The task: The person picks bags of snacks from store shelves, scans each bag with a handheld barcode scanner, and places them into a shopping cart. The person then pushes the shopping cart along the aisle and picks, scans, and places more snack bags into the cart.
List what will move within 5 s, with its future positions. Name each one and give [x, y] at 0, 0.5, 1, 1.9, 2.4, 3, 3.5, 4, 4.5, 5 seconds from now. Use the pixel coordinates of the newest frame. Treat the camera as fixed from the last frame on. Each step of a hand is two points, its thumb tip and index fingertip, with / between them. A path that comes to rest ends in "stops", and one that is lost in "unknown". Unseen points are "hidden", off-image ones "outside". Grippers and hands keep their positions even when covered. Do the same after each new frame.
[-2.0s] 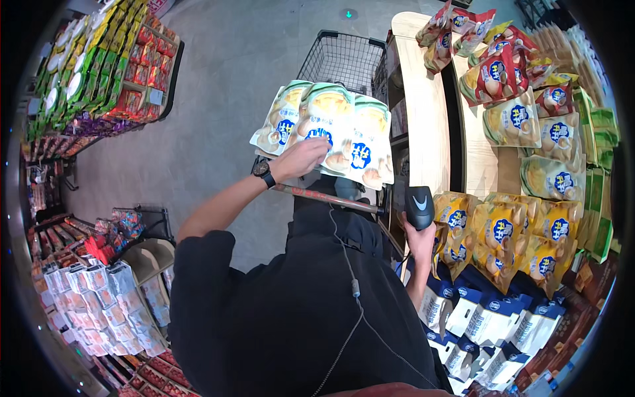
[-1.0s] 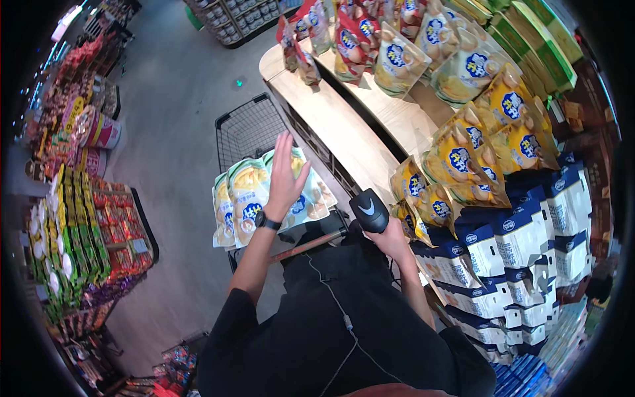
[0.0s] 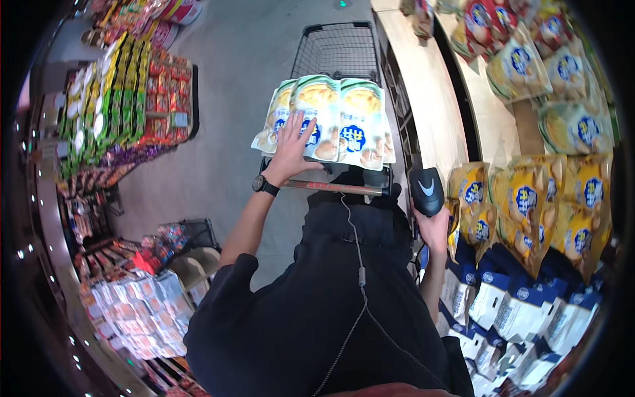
black handheld barcode scanner: [427, 191] [408, 176] [390, 167] [409, 191] [439, 211] [447, 224] [442, 223] [427, 197] [414, 185] [404, 173]
pale green potato snack bag: [315, 116] [313, 116] [287, 85] [358, 98] [502, 102] [525, 127] stops
pale green potato snack bag: [359, 123] [359, 123] [359, 123] [359, 123] [359, 123] [359, 123] [359, 123] [359, 123] [353, 114] [329, 83]
left hand: [321, 166]/[316, 119] [305, 155]/[314, 139] [263, 91]/[266, 91] [318, 88]/[331, 84] [504, 79]/[497, 86] [538, 106]/[529, 110] [478, 116]/[476, 108] [340, 174]/[348, 133] [335, 134]/[341, 123] [292, 62]/[300, 65]
right hand: [413, 204]/[419, 200] [393, 188]/[401, 188] [374, 180]/[382, 178] [388, 213]/[402, 192] [421, 224]/[432, 211] [429, 236]/[443, 225] [425, 237]/[437, 227] [409, 210]/[415, 205] [396, 197]/[402, 198] [387, 191]/[395, 181]

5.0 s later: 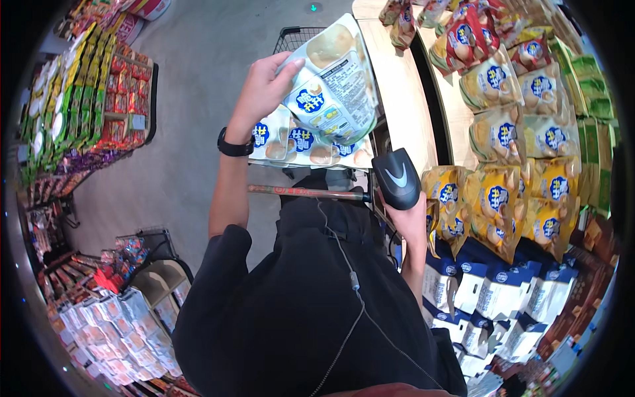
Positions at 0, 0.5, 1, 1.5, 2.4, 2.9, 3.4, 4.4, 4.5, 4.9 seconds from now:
black handheld barcode scanner: [397, 179] [400, 188] [419, 209] [430, 215] [426, 212] [408, 191] [401, 185] [389, 188] [395, 189] [426, 214]
pale green potato snack bag: [329, 87] [372, 91] [462, 103] [473, 100] [474, 88] stops
pale green potato snack bag: [264, 135] [264, 135] [264, 135] [264, 135] [264, 135] [264, 135] [265, 124] [324, 104] [336, 108] [413, 106]
left hand: [304, 62]/[307, 66] [362, 77]/[370, 75] [470, 84]/[470, 84] [489, 77]/[482, 79] [425, 133]/[427, 117] [306, 171]/[306, 128] [254, 163]/[256, 136] [282, 79]/[291, 84] [301, 80]/[311, 83] [420, 104]/[417, 107]
right hand: [381, 195]/[388, 186] [385, 207]/[394, 192] [405, 217]/[412, 212] [418, 222]/[421, 219] [414, 221]/[418, 215] [394, 204]/[398, 209] [385, 197]/[389, 199] [375, 205]/[383, 192] [378, 208]/[389, 192] [405, 222]/[412, 214]

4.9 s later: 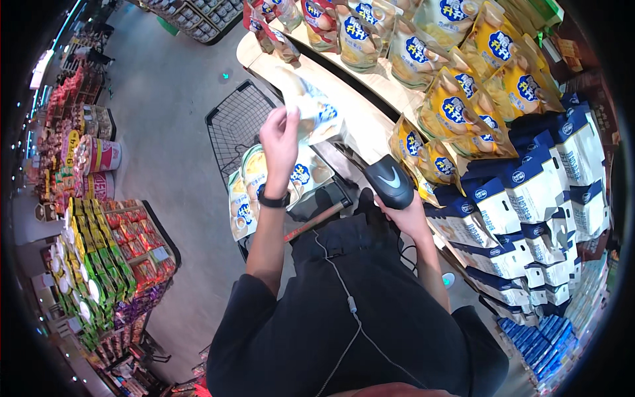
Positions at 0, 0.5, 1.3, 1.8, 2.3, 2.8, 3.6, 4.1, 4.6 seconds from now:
black handheld barcode scanner: [390, 182] [402, 184] [415, 182] [391, 176] [368, 169] [347, 172] [360, 181] [392, 181] [406, 184]
pale green potato snack bag: [311, 107] [374, 67] [391, 57] [396, 71] stops
pale green potato snack bag: [256, 179] [256, 179] [256, 179] [256, 179] [266, 184] [233, 173] [268, 148] [341, 110] [378, 105]
left hand: [296, 109]/[300, 111] [370, 50]/[368, 53] [441, 84]/[422, 77] [321, 117]/[307, 110] [283, 218]/[274, 198] [218, 180]/[218, 177] [239, 150]/[248, 144] [319, 94]/[324, 95] [369, 93]/[368, 95]
right hand: [375, 203]/[379, 191] [390, 198]/[396, 197] [401, 197]/[405, 197] [380, 193]/[384, 192] [360, 190]/[366, 189] [343, 192]/[348, 190] [352, 202]/[356, 193] [379, 197]/[384, 197] [394, 200]/[398, 196]

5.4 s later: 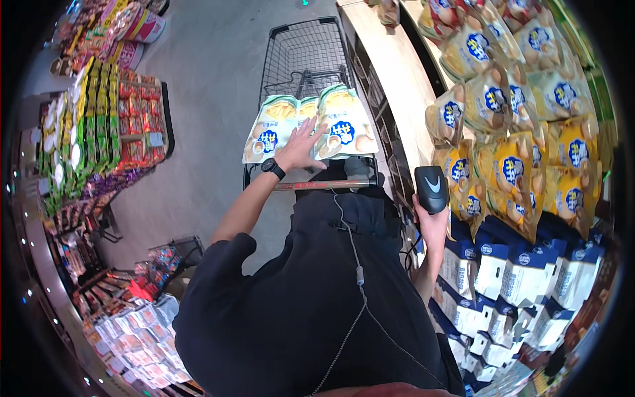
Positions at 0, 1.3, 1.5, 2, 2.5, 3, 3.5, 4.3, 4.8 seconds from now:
black handheld barcode scanner: [432, 189] [399, 175] [422, 190] [434, 205] [441, 201] [411, 169] [362, 151] [372, 170] [420, 193]
pale green potato snack bag: [342, 121] [334, 90] [387, 97] [431, 123] [428, 128] stops
pale green potato snack bag: [270, 129] [270, 129] [270, 129] [270, 129] [270, 129] [271, 130] [253, 108] [317, 62] [422, 70]
left hand: [326, 159]/[328, 122] [304, 69]/[320, 76] [372, 96]/[378, 106] [429, 119]/[425, 126] [424, 131]/[414, 115] [265, 170]/[265, 144] [234, 114]/[235, 111] [303, 66]/[316, 69] [418, 54]/[416, 64]
right hand: [414, 197]/[416, 200] [385, 192]/[394, 179] [402, 202]/[411, 192] [417, 213]/[425, 208] [424, 207]/[426, 209] [397, 182]/[401, 184] [350, 170]/[358, 168] [359, 191]/[367, 173] [405, 202]/[414, 195]

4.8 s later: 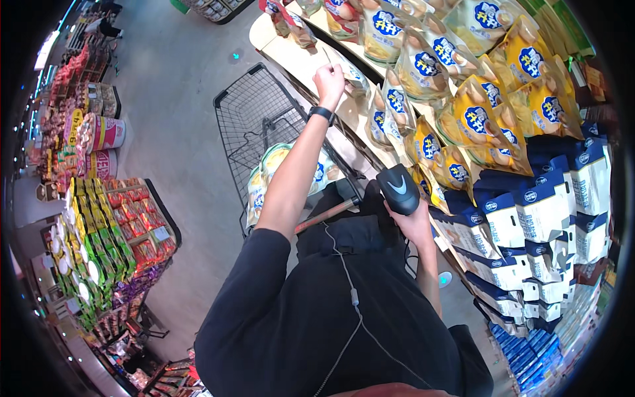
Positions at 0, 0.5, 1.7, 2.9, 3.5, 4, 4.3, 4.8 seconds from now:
black handheld barcode scanner: [398, 190] [411, 184] [355, 182] [385, 183] [406, 186] [400, 182] [383, 176] [360, 175]
pale green potato snack bag: [349, 75] [362, 73] stops
pale green potato snack bag: [275, 164] [275, 164] [264, 170] [313, 97] [346, 92] stops
left hand: [338, 63]/[342, 73] [352, 65]/[357, 69] [253, 177]/[253, 174] [296, 91]/[300, 91] [348, 78]/[349, 78] [294, 169]/[275, 147] [276, 225]/[262, 199] [248, 202]/[248, 200]
right hand: [387, 205]/[394, 195] [399, 201]/[405, 192] [351, 200]/[358, 197] [374, 201]/[379, 194] [394, 202]/[400, 193] [389, 196]/[395, 200] [375, 194]/[382, 193] [356, 194]/[362, 188]

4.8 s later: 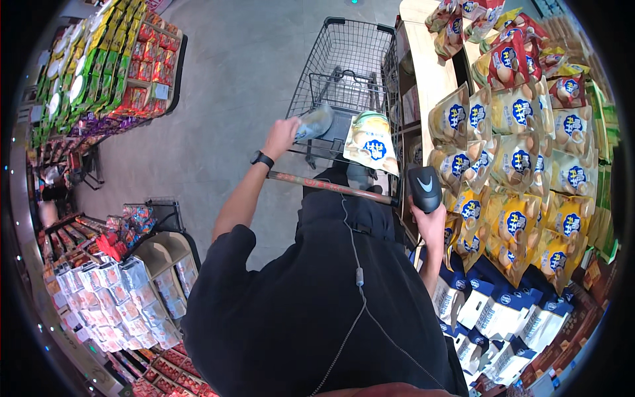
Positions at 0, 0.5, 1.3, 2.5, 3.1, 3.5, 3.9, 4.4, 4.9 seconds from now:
black handheld barcode scanner: [425, 189] [403, 178] [434, 205] [445, 219] [444, 219] [443, 213] [433, 207] [421, 188] [423, 193]
pale green potato snack bag: [314, 123] [341, 93] [425, 59] [464, 70] [468, 78] stops
pale green potato snack bag: [371, 142] [371, 142] [371, 142] [371, 142] [371, 142] [371, 142] [371, 142] [365, 104] [373, 89]
left hand: [300, 125]/[299, 124] [294, 63]/[309, 64] [409, 40]/[409, 45] [470, 63]/[466, 67] [465, 56]/[460, 59] [355, 180]/[373, 149] [355, 162]/[363, 155] [349, 84]/[353, 93] [343, 67]/[357, 72]
right hand: [411, 200]/[416, 199] [393, 198]/[400, 184] [419, 214]/[425, 208] [432, 223]/[434, 225] [431, 225]/[435, 223] [430, 220]/[433, 222] [420, 215]/[424, 217] [408, 203]/[415, 194] [406, 204]/[415, 191]

